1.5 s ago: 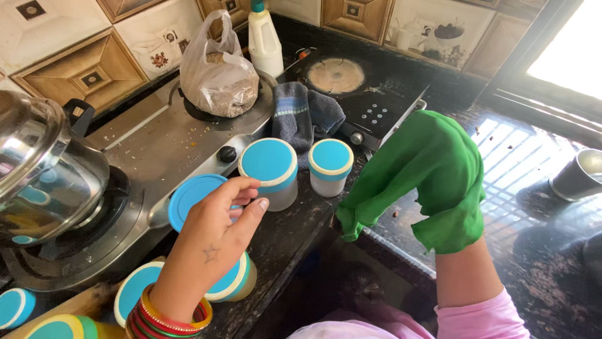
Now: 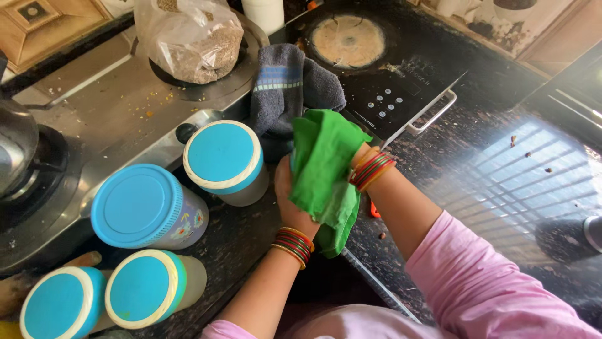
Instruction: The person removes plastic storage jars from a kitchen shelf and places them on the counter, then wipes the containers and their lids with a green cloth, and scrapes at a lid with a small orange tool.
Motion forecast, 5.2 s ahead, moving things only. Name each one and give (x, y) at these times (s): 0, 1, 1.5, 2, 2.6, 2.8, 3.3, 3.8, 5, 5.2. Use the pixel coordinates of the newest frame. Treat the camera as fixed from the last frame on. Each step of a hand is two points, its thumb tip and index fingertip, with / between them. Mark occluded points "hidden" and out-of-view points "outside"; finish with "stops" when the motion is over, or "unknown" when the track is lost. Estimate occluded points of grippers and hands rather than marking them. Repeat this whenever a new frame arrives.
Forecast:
green cloth: (326, 169) (306, 162) (319, 173) (303, 166) (321, 131) (286, 181) (327, 163) (312, 146) (251, 121) (227, 149)
small translucent jar with blue and cream lid: (294, 162) (219, 97) (240, 150) (209, 103) (225, 169) (191, 138) (245, 163) (225, 152) (103, 45) (63, 37)
left hand: (330, 177)/(296, 151) (241, 112)/(204, 70) (181, 133)/(241, 98) (273, 136)/(168, 60) (250, 187)/(212, 107) (238, 161)/(195, 95) (195, 143)/(244, 122) (227, 161)/(231, 94) (139, 30)/(117, 3) (101, 20)/(88, 1)
right hand: (306, 138)/(299, 127) (251, 186)/(246, 109) (246, 165)/(255, 74) (223, 180)/(241, 63) (273, 110)/(264, 53) (232, 175)/(241, 94) (271, 142)/(278, 82) (270, 96)/(258, 72) (185, 152)/(188, 108) (192, 161)/(192, 126)

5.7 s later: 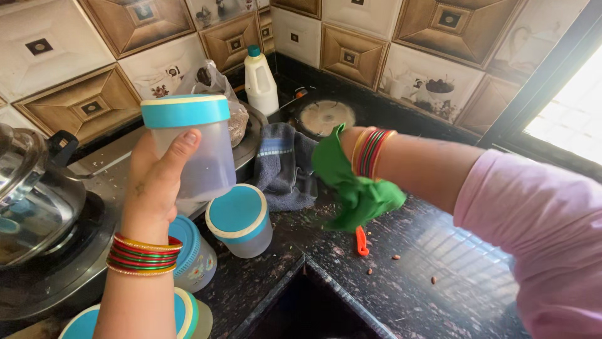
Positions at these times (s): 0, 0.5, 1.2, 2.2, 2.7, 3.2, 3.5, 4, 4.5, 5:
green cloth: (353, 186) (406, 211) (351, 159) (308, 217) (290, 188) (311, 219) (309, 216) (279, 183) (299, 222) (283, 213)
small translucent jar with blue and cream lid: (193, 146) (288, 181) (266, 141) (273, 150) (268, 120) (263, 146) (266, 146) (255, 132) (250, 147) (221, 142)
left hand: (193, 134)/(192, 113) (280, 195)/(290, 152) (256, 125)/(259, 119) (247, 139)/(269, 125) (276, 132)/(274, 122) (243, 145)/(274, 132) (233, 148)/(275, 148) (271, 141)/(272, 124) (230, 139)/(253, 129) (213, 134)/(229, 124)
right hand: (289, 150)/(281, 144) (355, 183)/(348, 178) (347, 116)/(336, 114) (314, 134)/(288, 134) (289, 141)/(304, 113) (300, 140)/(289, 119) (314, 134)/(287, 139) (277, 158)/(288, 128) (297, 157)/(283, 151) (282, 174)/(284, 165)

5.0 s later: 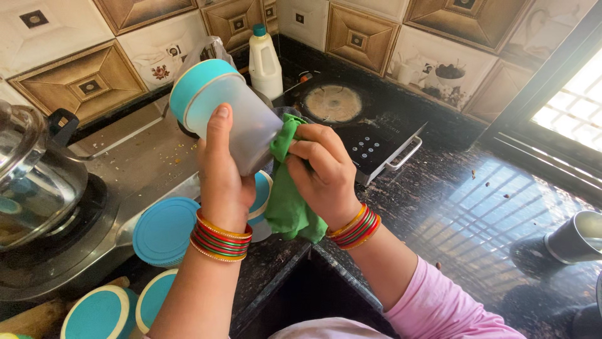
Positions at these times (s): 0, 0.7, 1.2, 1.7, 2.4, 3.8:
green cloth: (290, 193) (270, 233) (285, 245) (329, 206) (436, 208) (364, 188)
small translucent jar with blue and cream lid: (228, 115) (229, 104) (220, 107) (234, 113) (356, 126) (371, 124)
large blue lid with cream rim: (261, 194) (261, 194) (261, 194) (261, 194) (261, 194) (247, 195)
left hand: (217, 108)/(232, 99) (210, 120)/(229, 94) (218, 128)/(210, 92) (236, 117)/(219, 96) (372, 143)/(340, 115) (273, 211)/(208, 190)
right hand: (289, 153)/(292, 143) (267, 168)/(259, 167) (269, 172)/(250, 178) (336, 151)/(320, 148) (476, 151)/(458, 146) (385, 143)/(362, 136)

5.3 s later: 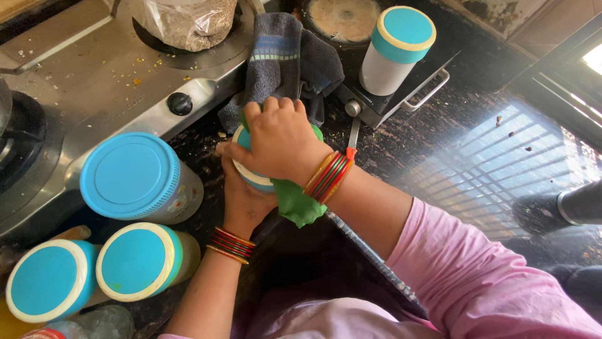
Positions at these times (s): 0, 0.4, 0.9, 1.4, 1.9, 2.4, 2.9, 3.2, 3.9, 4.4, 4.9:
green cloth: (296, 198) (314, 178) (310, 187) (334, 195) (336, 157) (335, 192) (306, 167) (354, 204) (277, 150) (292, 203) (281, 236)
large translucent plastic jar: (262, 190) (269, 188) (264, 152) (263, 129) (276, 116) (267, 111) (251, 123) (284, 152) (234, 86) (205, 92) (195, 70)
large blue lid with cream rim: (252, 160) (270, 146) (241, 96) (246, 43) (266, 8) (248, 6) (234, 37) (269, 48) (134, 36) (50, 67) (10, 8)
left hand: (295, 186)/(239, 134) (295, 182)/(236, 137) (266, 146)/(210, 94) (176, 88)/(243, 70) (250, 113)/(260, 58) (189, 118)/(269, 110) (253, 117)/(224, 43) (214, 129)/(270, 84) (127, 95)/(206, 40) (135, 147)/(200, 66) (141, 144)/(180, 60)
right hand: (228, 149)/(256, 121) (293, 98)/(283, 111) (320, 112)/(303, 73) (343, 94)/(298, 96) (368, 71)/(333, 26) (349, 80)/(306, 85) (315, 102)/(325, 23) (341, 74)/(300, 70) (276, 153)/(270, 118) (308, 106)/(320, 59) (264, 151)/(251, 145)

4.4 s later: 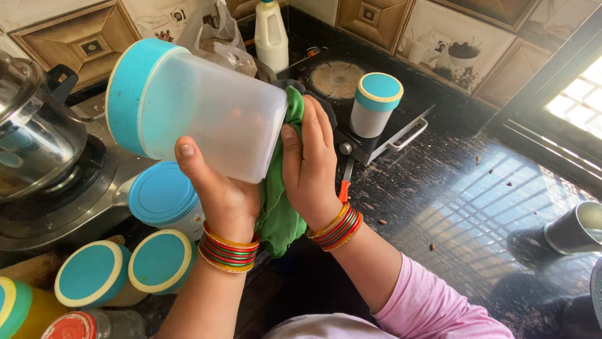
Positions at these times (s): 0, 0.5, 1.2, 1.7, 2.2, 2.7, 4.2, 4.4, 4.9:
green cloth: (277, 198) (271, 232) (278, 196) (265, 214) (292, 198) (325, 177) (295, 203) (296, 203) (299, 185)
large translucent plastic jar: (221, 118) (216, 105) (191, 115) (197, 116) (212, 141) (252, 198) (267, 192) (268, 187) (269, 194)
large blue lid with cream rim: (139, 97) (128, 69) (111, 89) (124, 98) (152, 110) (246, 162) (274, 161) (279, 160) (281, 177)
left hand: (176, 143)/(219, 103) (180, 141)/(207, 100) (171, 139)/(142, 107) (182, 119)/(159, 115) (219, 143)/(141, 137) (271, 200)/(208, 168) (284, 208)/(259, 155) (286, 205)/(264, 154) (290, 216)/(264, 157)
right hand: (290, 129)/(296, 98) (260, 163)/(251, 161) (278, 150)/(262, 149) (255, 170)/(250, 151) (296, 159)/(286, 150) (354, 124)/(340, 123) (260, 176)/(284, 144) (270, 177)/(286, 141) (285, 204)/(280, 147)

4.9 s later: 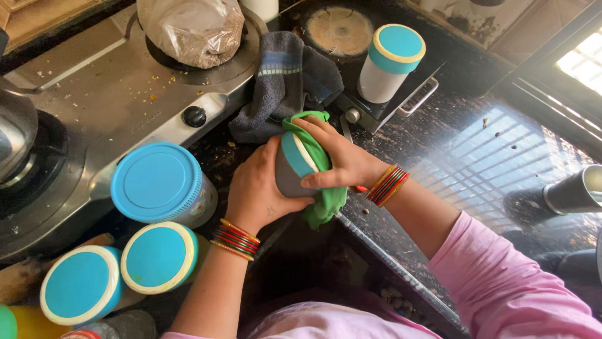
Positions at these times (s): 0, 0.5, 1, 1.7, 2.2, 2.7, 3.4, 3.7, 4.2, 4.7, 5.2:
green cloth: (322, 165) (355, 179) (411, 192) (361, 198) (318, 204) (262, 161) (225, 103) (206, 203) (221, 218) (277, 208) (240, 232)
large translucent plastic jar: (289, 177) (300, 232) (269, 141) (243, 153) stops
large blue lid with cream rim: (300, 156) (337, 184) (417, 122) (306, 164) (250, 180) (206, 156) (190, 143) (169, 135) (162, 114) (197, 152) hidden
left hand: (312, 199)/(281, 134) (309, 236)/(324, 162) (291, 179)/(228, 124) (250, 148)/(313, 144) (196, 163)/(253, 125) (159, 131)/(230, 129) (150, 105)/(202, 110) (124, 120)/(165, 70) (150, 142)/(128, 40) (139, 99)/(155, 131) (148, 110)/(179, 140)
right hand: (308, 188)/(296, 120) (364, 226)/(319, 137) (479, 108)/(435, 99) (353, 126)/(334, 121) (331, 160)/(294, 130) (253, 256)/(208, 219) (231, 162)/(205, 129) (213, 211)/(187, 162) (211, 166)/(174, 115) (257, 138)/(216, 120) (148, 124)/(168, 122)

